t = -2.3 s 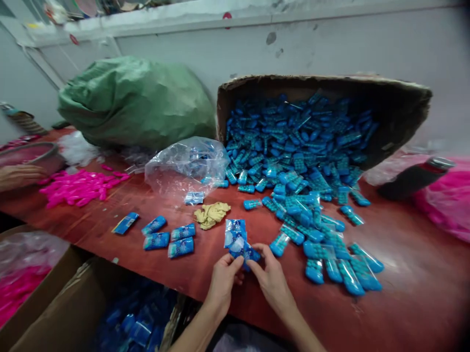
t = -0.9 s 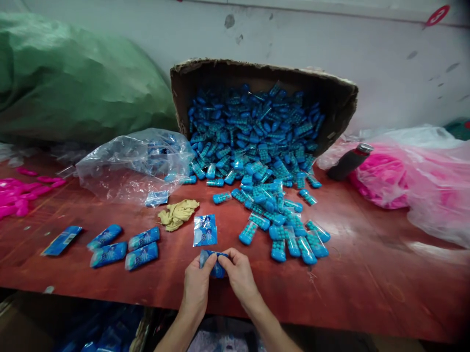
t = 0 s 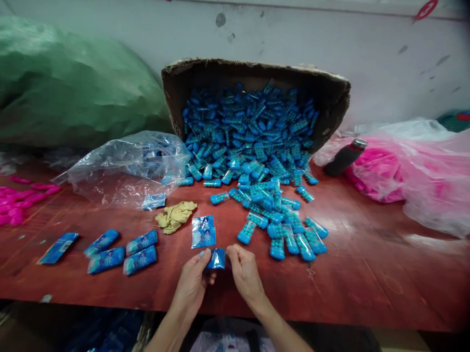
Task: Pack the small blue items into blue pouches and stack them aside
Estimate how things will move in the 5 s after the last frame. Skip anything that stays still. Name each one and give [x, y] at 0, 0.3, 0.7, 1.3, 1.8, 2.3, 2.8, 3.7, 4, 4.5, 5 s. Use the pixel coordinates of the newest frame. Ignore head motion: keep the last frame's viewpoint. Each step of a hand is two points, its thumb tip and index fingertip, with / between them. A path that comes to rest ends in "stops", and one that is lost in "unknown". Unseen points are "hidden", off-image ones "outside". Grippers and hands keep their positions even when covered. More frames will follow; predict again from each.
blue printed pouch: [215, 259] [212, 263] [210, 259] [212, 261] [211, 258] [216, 264] [220, 267] [219, 268] [221, 269] [220, 266] [218, 263]
small blue candy container: [247, 231] [245, 230] [237, 247] [231, 267] [224, 265] [223, 270] [226, 273] [225, 276] [227, 276] [228, 271] hidden
left hand: [214, 250]/[214, 260] [210, 252]/[209, 264] [207, 251]/[206, 263] [206, 251]/[209, 262] [211, 251]/[212, 254] [215, 260]/[220, 253] [222, 265]/[227, 262] [222, 267]/[231, 262] [225, 267]/[231, 266] [226, 267]/[231, 266] [224, 264]/[228, 261]
right hand: [232, 245]/[230, 261] [242, 237]/[245, 231] [240, 252]/[238, 238] [236, 270]/[228, 257] [226, 271]/[227, 265] [225, 285]/[224, 249] [226, 291]/[224, 249] [225, 296]/[221, 249] [225, 292]/[221, 253] [230, 278]/[224, 256] [231, 270]/[224, 253]

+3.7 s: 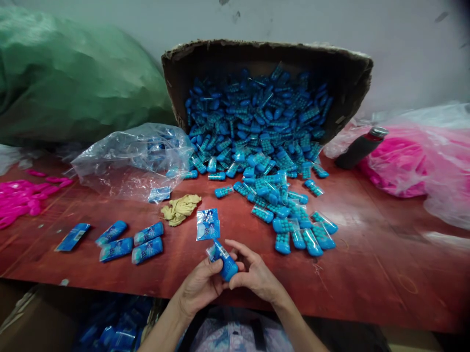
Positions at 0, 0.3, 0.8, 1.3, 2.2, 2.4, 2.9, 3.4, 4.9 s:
blue printed pouch: [222, 260] [224, 261] [224, 258] [222, 255] [138, 240] stops
blue printed pouch: hidden hidden hidden hidden hidden hidden [206, 222] [212, 247] [216, 251]
small blue candy container: [262, 213] [262, 213] [262, 213] [262, 213] [262, 213] [262, 213] [262, 213] [262, 213] [243, 231]
left hand: [225, 260]/[234, 255] [228, 260]/[235, 259] [229, 260]/[234, 259] [227, 257]/[232, 255] [173, 250]/[175, 243] [182, 251]/[183, 248] [202, 243]/[200, 230] [214, 243]/[216, 243] [215, 249]/[217, 255]
right hand: [228, 288]/[225, 243] [228, 285]/[225, 246] [234, 271]/[228, 249] [234, 263]/[227, 246] [184, 226]/[189, 206] [179, 213]/[183, 204] [216, 232]/[216, 234] [220, 247]/[219, 237] [241, 237]/[239, 230]

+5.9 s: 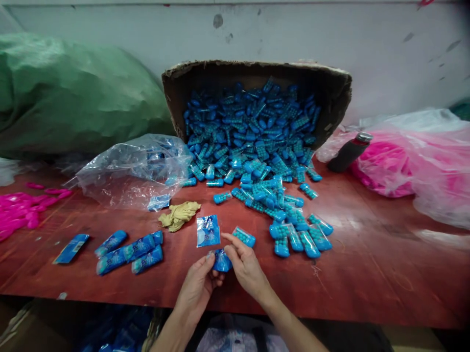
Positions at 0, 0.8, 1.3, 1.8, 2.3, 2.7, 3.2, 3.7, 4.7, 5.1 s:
blue printed pouch: [221, 260] [214, 253] [214, 255] [215, 255] [219, 257] [220, 256] [221, 258] [216, 257] [103, 285] [103, 285]
small blue candy container: [244, 237] [237, 255] [233, 259] [227, 260] [225, 263] [227, 263] [227, 265] hidden hidden hidden
left hand: [217, 253]/[218, 260] [211, 249]/[213, 259] [206, 248]/[209, 257] [216, 250]/[219, 251] [216, 249]/[220, 249] [220, 255]/[226, 248] [224, 256]/[226, 259] [220, 254]/[224, 253] [163, 249]/[172, 243] [172, 240]/[171, 235]
right hand: [229, 246]/[223, 234] [236, 263]/[234, 245] [234, 268]/[227, 250] [228, 267]/[224, 249] [232, 264]/[225, 250] [235, 264]/[228, 246] [235, 264]/[229, 246] [230, 265]/[225, 246] [184, 232]/[186, 209] [198, 229]/[196, 214]

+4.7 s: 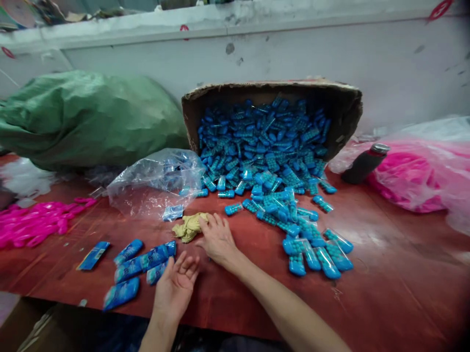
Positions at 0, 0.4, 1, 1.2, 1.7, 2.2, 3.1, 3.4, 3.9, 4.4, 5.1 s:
blue printed pouch: hidden hidden [219, 240] [219, 240] [220, 238] [221, 257] [230, 265] [226, 265] stops
small blue candy container: [295, 246] [295, 246] [295, 246] [295, 246] [295, 246] [295, 246] [295, 246] [295, 246] [269, 235] [259, 222] [247, 257]
small blue candy container: [297, 265] [297, 265] [297, 265] [297, 265] [297, 265] [297, 265] [297, 265] [301, 264] [279, 251] [276, 255] [276, 255]
left hand: [177, 260]/[185, 254] [186, 251]/[185, 246] [208, 244]/[205, 235] [204, 231]/[198, 222] [208, 257]/[205, 249] [223, 259]/[224, 260] [234, 263]/[233, 264] [227, 266]/[224, 271] [221, 267]/[221, 271] stops
right hand: [197, 243]/[199, 220] [210, 240]/[209, 225] [226, 249]/[226, 242] [226, 247]/[227, 245] [228, 246]/[226, 244] [229, 258]/[228, 249] [239, 255]/[243, 272] [291, 263]/[289, 253] [274, 246]/[268, 234] [256, 227]/[250, 225] [252, 260]/[253, 240]

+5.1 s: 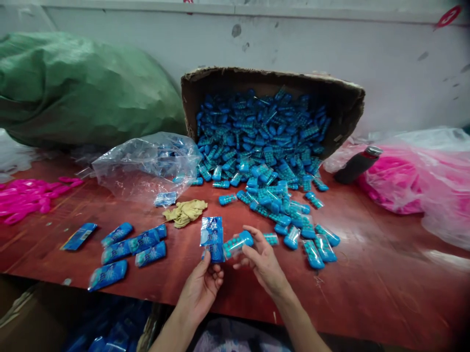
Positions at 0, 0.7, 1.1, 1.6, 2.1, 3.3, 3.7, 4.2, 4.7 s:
small blue candy container: [238, 244] [238, 250] [237, 253] [240, 251] [241, 254] [241, 256] [243, 256] [241, 258] [235, 262]
left hand: [212, 254]/[213, 258] [209, 252]/[210, 258] [208, 252]/[209, 258] [210, 252]/[211, 259] [212, 250]/[212, 256] [213, 251]/[214, 256] [215, 251]/[216, 256] [213, 250]/[214, 256] [221, 251]/[223, 254]
right hand: [242, 247]/[245, 229] [242, 259]/[247, 239] [241, 261]/[249, 245] [242, 260]/[252, 248] [243, 262]/[252, 250] [245, 264]/[251, 252] [246, 265]/[252, 253] [244, 264]/[252, 253] [236, 272]/[240, 257]

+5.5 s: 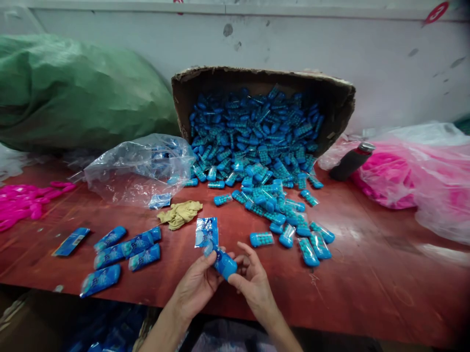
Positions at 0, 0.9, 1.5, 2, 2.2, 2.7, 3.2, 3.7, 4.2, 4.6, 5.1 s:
blue printed pouch: [221, 261] [222, 260] [222, 258] [214, 258] [141, 237] [120, 233] stops
blue printed pouch: hidden hidden hidden hidden hidden hidden [205, 229] [205, 229] [205, 227] [205, 245] [210, 248]
left hand: [218, 252]/[223, 249] [221, 252]/[228, 251] [225, 255]/[231, 252] [217, 257]/[221, 254] [131, 244]/[157, 231] [177, 245]/[179, 242] [194, 218]/[192, 209] [194, 233]/[191, 222] [192, 237]/[185, 230] [205, 242]/[209, 243] [209, 241]/[211, 246]
right hand: [228, 276]/[236, 247] [226, 279]/[232, 240] [231, 273]/[230, 246] [226, 275]/[224, 248] [221, 257]/[217, 243] [182, 219]/[185, 211] [210, 239]/[210, 233] [211, 237]/[212, 233] [213, 235]/[211, 234] [210, 243]/[210, 235] [215, 243]/[218, 253]

